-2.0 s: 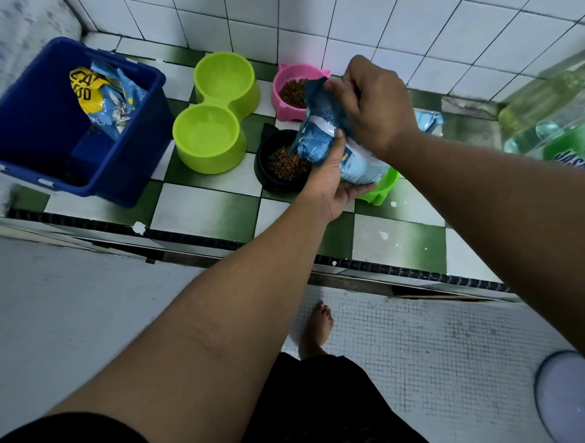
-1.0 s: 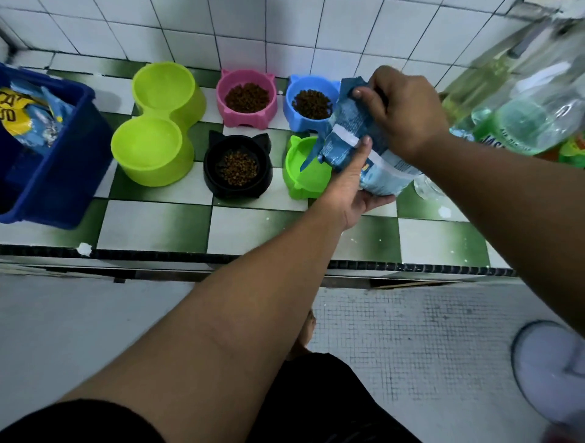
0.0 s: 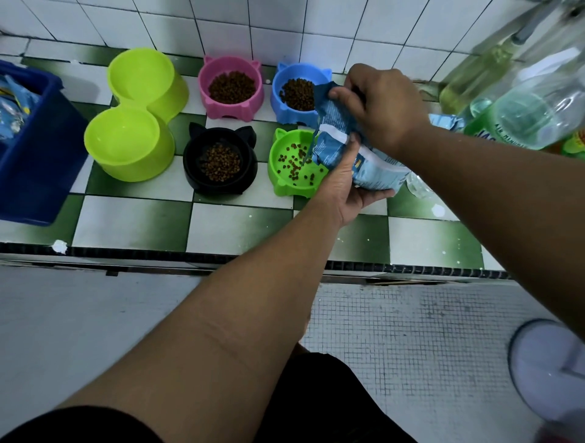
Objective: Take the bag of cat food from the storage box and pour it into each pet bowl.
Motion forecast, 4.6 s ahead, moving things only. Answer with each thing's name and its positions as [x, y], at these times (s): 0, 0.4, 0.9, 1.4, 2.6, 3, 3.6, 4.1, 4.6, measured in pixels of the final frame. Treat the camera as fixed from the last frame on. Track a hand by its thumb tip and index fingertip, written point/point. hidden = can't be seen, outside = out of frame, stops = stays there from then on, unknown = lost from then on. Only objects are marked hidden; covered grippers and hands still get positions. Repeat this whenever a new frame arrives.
blue cat food bag: [355, 143] [355, 144] [358, 144] [358, 143] [369, 142] [377, 155] [382, 145] [284, 104] outside
left hand: [362, 135]/[375, 156] [360, 136]/[374, 158] [358, 138]/[372, 160] [353, 139]/[371, 160] [362, 135]/[344, 140] [366, 145]/[347, 140] [368, 116]/[349, 115] [264, 72]/[248, 61] outside
right hand: [336, 87]/[353, 96] [337, 86]/[354, 96] [341, 86]/[357, 98] [337, 86]/[354, 96] [409, 91]/[405, 111] [438, 122]/[422, 137] [449, 114]/[434, 126] [357, 45]/[346, 73] outside

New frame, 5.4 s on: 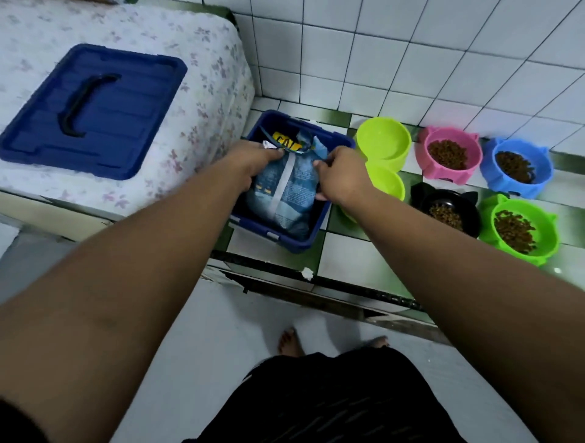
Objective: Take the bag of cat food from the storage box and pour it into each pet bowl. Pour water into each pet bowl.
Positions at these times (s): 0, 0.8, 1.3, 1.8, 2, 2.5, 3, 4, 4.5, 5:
blue cat food bag: [286, 189] [287, 173] [298, 185] stops
left hand: [286, 154]/[278, 158] [288, 195]/[286, 157] [320, 143]/[314, 146] [438, 160]/[430, 155] [509, 175]/[503, 170] outside outside outside outside outside
right hand: [315, 159]/[322, 166] [281, 203]/[294, 163] [323, 173]/[322, 162] [437, 177]/[437, 164] [521, 184]/[522, 177] outside outside outside outside outside

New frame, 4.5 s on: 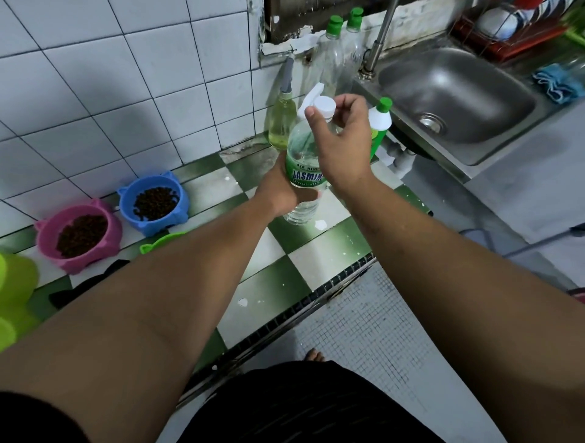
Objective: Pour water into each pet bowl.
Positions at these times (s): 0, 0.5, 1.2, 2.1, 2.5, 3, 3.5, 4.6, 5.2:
clear water bottle with green label: [306, 166] [307, 164] [307, 165] [307, 165] [296, 149] [190, 143] [110, 201] [104, 216] [107, 221]
white bottle cap: [324, 107] [331, 101] [328, 222] [321, 224] hidden hidden hidden hidden hidden
left hand: [321, 194]/[300, 157] [325, 199]/[303, 155] [320, 200]/[298, 162] [328, 186]/[287, 139] [329, 156]/[286, 131] [200, 148]/[153, 147] [14, 212]/[6, 223] [14, 227]/[31, 239] [20, 239]/[41, 245]
right hand: [311, 111]/[331, 107] [322, 107]/[332, 104] [326, 226]/[333, 219] [304, 227]/[334, 202] [278, 204]/[308, 171] [208, 216]/[229, 178] [131, 249]/[137, 200] [120, 237]/[102, 194] [124, 238]/[95, 195]

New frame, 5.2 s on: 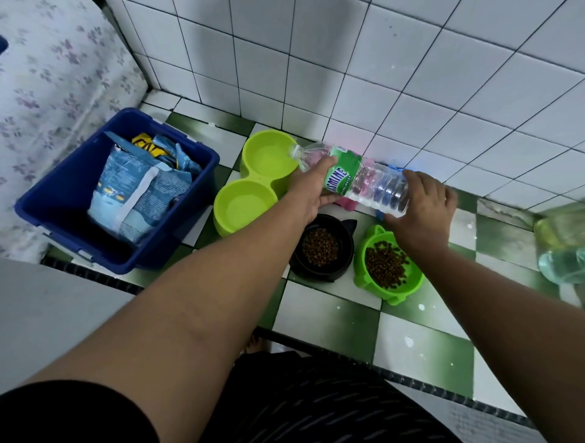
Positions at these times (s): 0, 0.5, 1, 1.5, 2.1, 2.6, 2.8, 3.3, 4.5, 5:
clear water bottle with green label: [352, 177] [351, 175] [352, 176] [352, 176] [350, 180] [358, 205] [352, 217] [341, 226] [339, 229] [334, 229]
left hand: [337, 163]/[332, 171] [338, 162]/[333, 171] [337, 164]/[334, 172] [337, 163]/[334, 173] [341, 163]/[323, 172] [351, 186]/[325, 189] [340, 203]/[322, 207] [322, 216]/[312, 220] [319, 217]/[311, 222] [314, 216]/[304, 223]
right hand: [385, 216]/[406, 173] [386, 212]/[408, 170] [389, 214]/[410, 170] [391, 213]/[412, 169] [383, 224]/[408, 185] [393, 249]/[419, 209] [391, 263]/[414, 222] [385, 271]/[405, 227] [392, 272]/[405, 227] [386, 272]/[399, 227]

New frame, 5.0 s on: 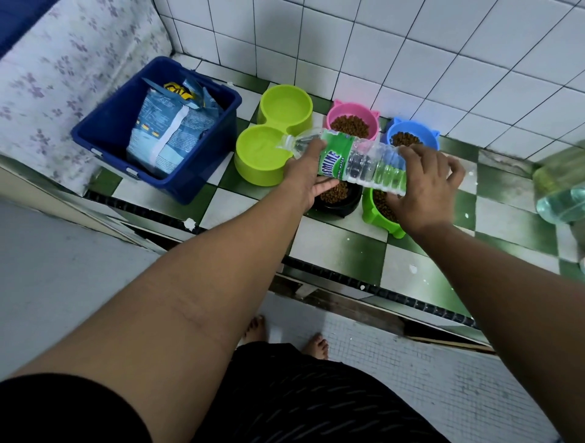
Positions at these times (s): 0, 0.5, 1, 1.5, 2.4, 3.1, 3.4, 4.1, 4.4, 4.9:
clear water bottle with green label: [346, 158] [347, 155] [379, 112] [459, 101] outside outside outside outside outside outside
white bottle cap: hidden hidden hidden hidden [548, 302] [534, 298] [581, 279] outside outside outside
left hand: [328, 146]/[318, 160] [331, 142]/[306, 151] [391, 82]/[351, 90] [500, 94]/[450, 53] outside outside outside outside outside outside
right hand: [393, 195]/[404, 150] [387, 195]/[407, 152] [388, 177]/[424, 145] [406, 173]/[468, 154] [561, 252]/outside [512, 298]/[520, 288] [557, 288]/[563, 284] outside outside outside

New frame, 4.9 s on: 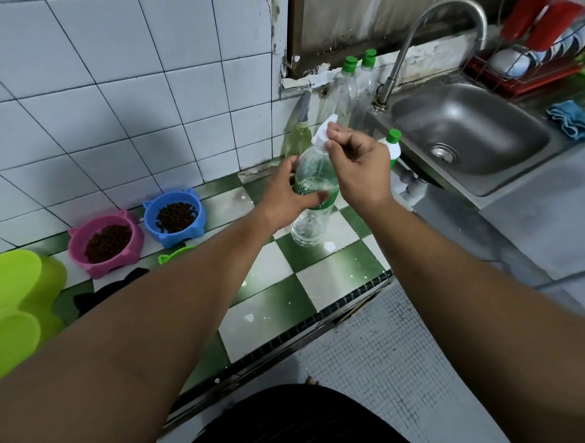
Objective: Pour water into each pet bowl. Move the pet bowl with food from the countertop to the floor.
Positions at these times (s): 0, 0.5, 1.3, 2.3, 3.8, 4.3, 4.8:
black cat-shaped bowl: [110, 290] [110, 290] [110, 290] [128, 310] [107, 337] outside outside
green cat-shaped bowl: [175, 255] [175, 255] [175, 255] [189, 278] [188, 297] [103, 397] outside
clear water bottle with green label: [316, 187] [317, 186] [314, 200] [314, 200] [314, 200] [314, 200] hidden
left hand: [331, 196]/[307, 165] [333, 200]/[308, 164] [318, 212]/[291, 171] [89, 321]/[66, 324] [53, 371]/[42, 354] outside unknown
right hand: [330, 145]/[330, 138] [327, 140]/[332, 125] [301, 152]/[320, 140] [211, 273]/[224, 263] [220, 280]/[210, 258] [140, 365]/[119, 342] outside

